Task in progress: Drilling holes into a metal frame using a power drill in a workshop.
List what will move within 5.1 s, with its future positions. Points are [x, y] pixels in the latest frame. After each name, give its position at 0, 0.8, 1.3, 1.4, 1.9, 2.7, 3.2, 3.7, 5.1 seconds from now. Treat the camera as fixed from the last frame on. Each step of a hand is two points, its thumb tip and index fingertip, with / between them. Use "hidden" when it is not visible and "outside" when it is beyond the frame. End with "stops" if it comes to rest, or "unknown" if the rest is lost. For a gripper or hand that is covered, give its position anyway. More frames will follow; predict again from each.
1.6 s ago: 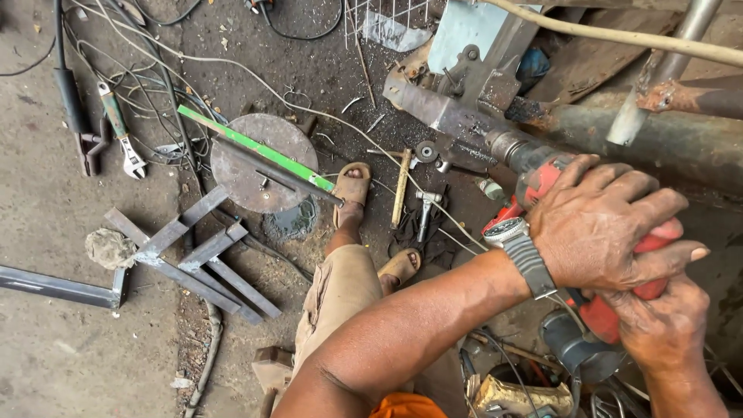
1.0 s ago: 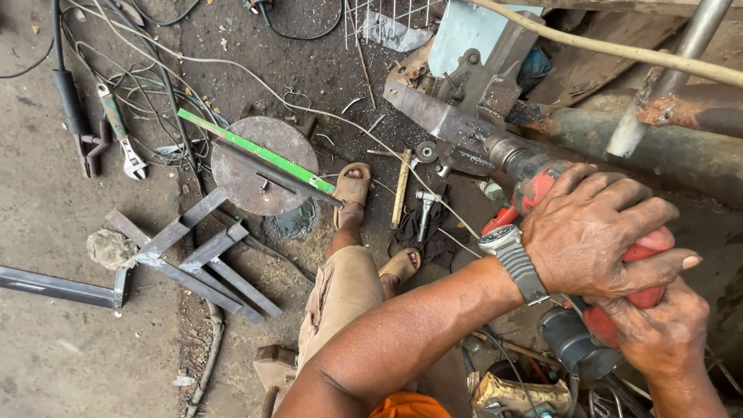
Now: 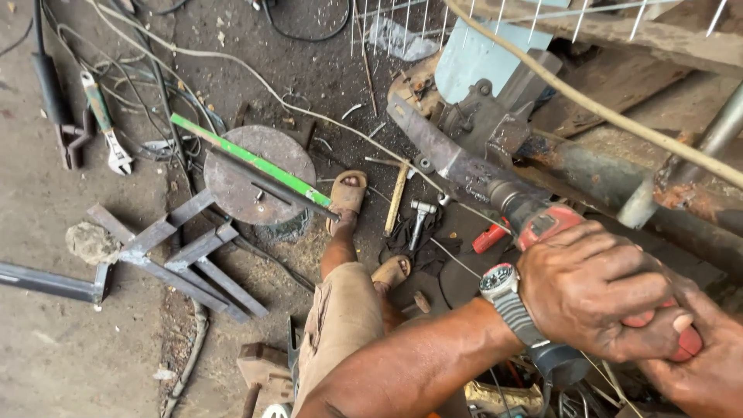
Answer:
red power drill: [557, 236] [558, 230] [557, 229] [558, 230] [567, 244] [542, 311] [537, 276] [531, 263] [572, 257]
left hand: [688, 315]/[646, 297] [693, 317]/[657, 292] [689, 316]/[649, 288] [689, 320]/[648, 289] [691, 325]/[659, 296] [408, 358]/[407, 352] [402, 353]/[400, 351] [406, 350]/[404, 348] [716, 372]/[688, 316]
right hand: [639, 322]/[645, 259] [633, 320]/[637, 260] [630, 321]/[638, 256] [634, 320]/[637, 254] [622, 324]/[622, 277] [531, 320]/[535, 321] [526, 284]/[529, 286] [521, 270]/[525, 274] [600, 333]/[594, 331]

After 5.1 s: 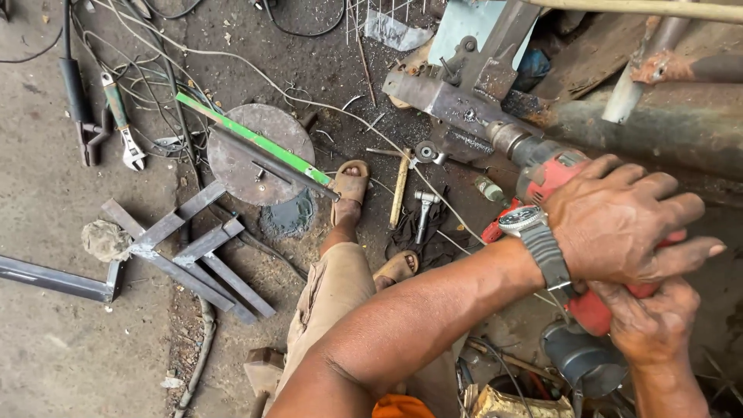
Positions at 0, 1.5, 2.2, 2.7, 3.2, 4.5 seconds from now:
red power drill: [560, 186] [543, 142] [540, 135] [534, 150] [536, 153] [494, 325]
left hand: [714, 254]/[682, 214] [665, 119]/[623, 150] [656, 113]/[620, 143] [624, 123]/[607, 133] [644, 153]/[630, 148] [458, 319]/[455, 311]
right hand: [603, 273]/[596, 272] [627, 225]/[632, 171] [621, 230]/[626, 158] [625, 218]/[603, 206] [594, 259]/[614, 215] [485, 360]/[489, 355]

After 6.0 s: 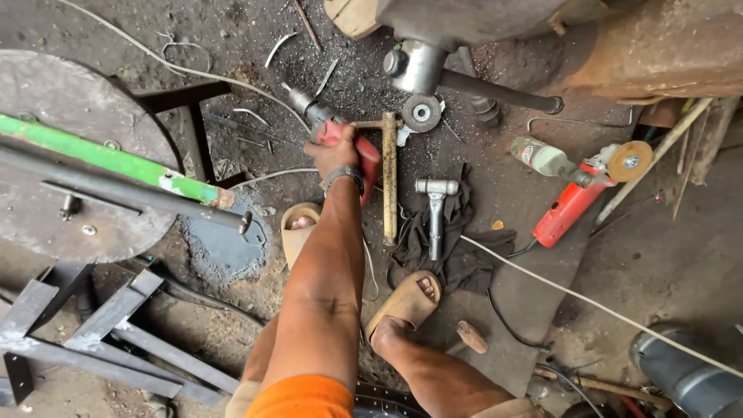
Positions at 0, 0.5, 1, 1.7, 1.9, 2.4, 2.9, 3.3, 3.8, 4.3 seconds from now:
red power drill: [342, 142] [350, 131] [362, 128] [364, 141] stops
bench vise handle: [499, 93] [499, 93] [499, 93] [484, 93] [489, 101] [449, 112] [407, 94] stops
left hand: [369, 120]/[320, 137] [370, 113]/[321, 134] [325, 111]/[329, 94] outside outside outside unknown

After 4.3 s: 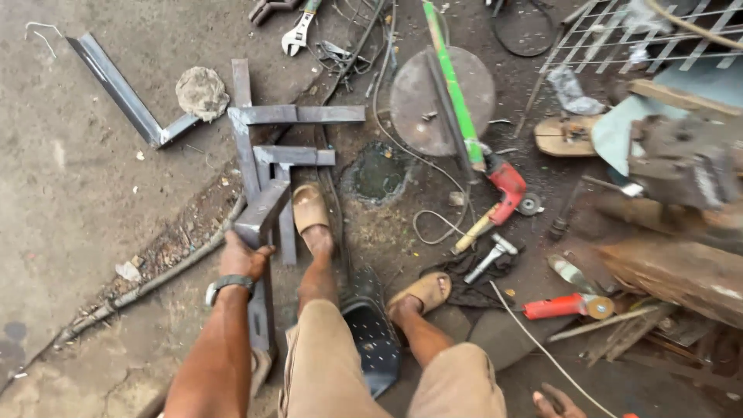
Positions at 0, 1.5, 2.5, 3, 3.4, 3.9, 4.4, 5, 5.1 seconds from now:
L-shaped steel angle bracket: [261, 232] [262, 163] stops
L-shaped steel angle bracket: [125, 99] [144, 119] [242, 342] outside outside [725, 230] [722, 175] [690, 169] [686, 168]
left hand: [272, 243]/[244, 239] [198, 147]/[197, 150] [226, 368]/[236, 343] outside outside/[668, 366] [723, 205]/[705, 172] outside/[728, 113] outside/[716, 104] [737, 120]/[714, 104]

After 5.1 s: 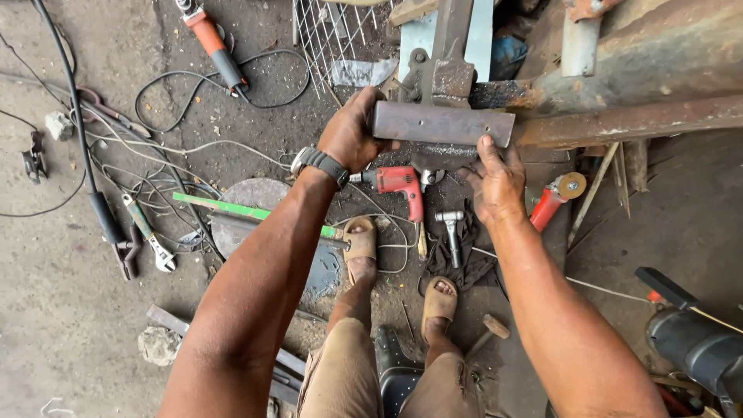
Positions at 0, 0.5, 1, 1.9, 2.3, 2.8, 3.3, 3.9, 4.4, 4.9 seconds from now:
red power drill: [397, 181] [397, 181] [397, 181] [397, 181] [397, 181] [402, 184] [409, 208] [604, 292] [616, 269] [606, 246]
L-shaped steel angle bracket: [443, 124] [447, 129] [449, 134] [449, 140] [377, 133] [377, 133] [377, 133] hidden hidden hidden
bench vise handle: hidden [413, 188] [464, 185] [475, 184] [475, 179] hidden hidden [461, 167] stops
left hand: [400, 104]/[380, 99] [408, 146]/[389, 104] [407, 151]/[391, 106] [408, 155]/[397, 105] [375, 246]/[356, 233] [435, 297]/[424, 283] [419, 302]/[412, 292] [428, 366]/[422, 354] [443, 375]/[438, 366] [440, 376]/[435, 366]
right hand: [487, 136]/[497, 132] [403, 185]/[414, 178] [520, 186]/[482, 181] [499, 185]/[510, 181] [503, 164]/[482, 177] [417, 211]/[422, 202] [416, 233]/[418, 233] [585, 320]/[610, 320] [596, 293]/[617, 296] [589, 272]/[609, 271]

